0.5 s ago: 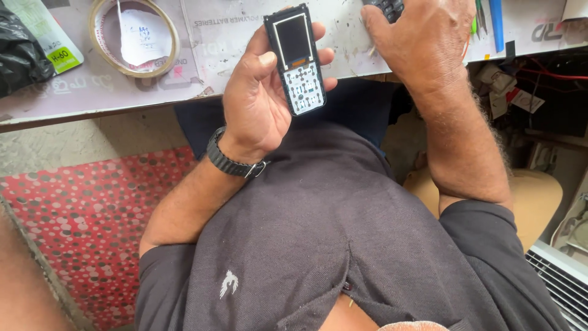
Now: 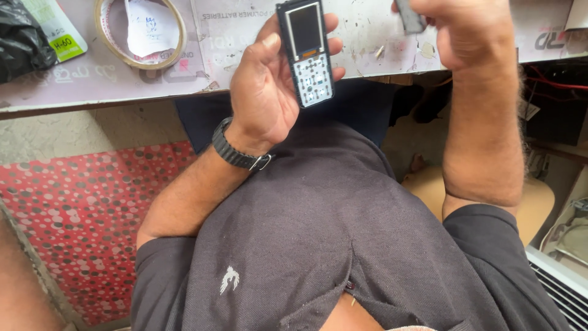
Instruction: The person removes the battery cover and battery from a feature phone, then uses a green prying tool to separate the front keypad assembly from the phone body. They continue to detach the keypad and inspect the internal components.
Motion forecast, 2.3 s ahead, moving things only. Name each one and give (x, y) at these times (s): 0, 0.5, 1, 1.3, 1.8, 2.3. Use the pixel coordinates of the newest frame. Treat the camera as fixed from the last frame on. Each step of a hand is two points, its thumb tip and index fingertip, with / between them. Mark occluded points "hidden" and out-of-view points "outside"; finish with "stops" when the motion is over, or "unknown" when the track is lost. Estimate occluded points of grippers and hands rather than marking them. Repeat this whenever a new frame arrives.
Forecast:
feature phone body with exposed white keypad contacts: (306, 53) (302, 51) (291, 52) (287, 55) (286, 56) (281, 58)
black phone front cover with keypad: (411, 15) (335, 39) (311, 42) (304, 44) (303, 45) (298, 47)
left hand: (272, 37)/(306, 6) (262, 34)/(297, 14) (261, 38)/(287, 11) (259, 41)/(280, 9) stops
right hand: outside (344, 70)/(344, 24) (321, 76)/(320, 32) (314, 78)/(311, 37) (313, 80)/(311, 36) (306, 81)/(307, 38)

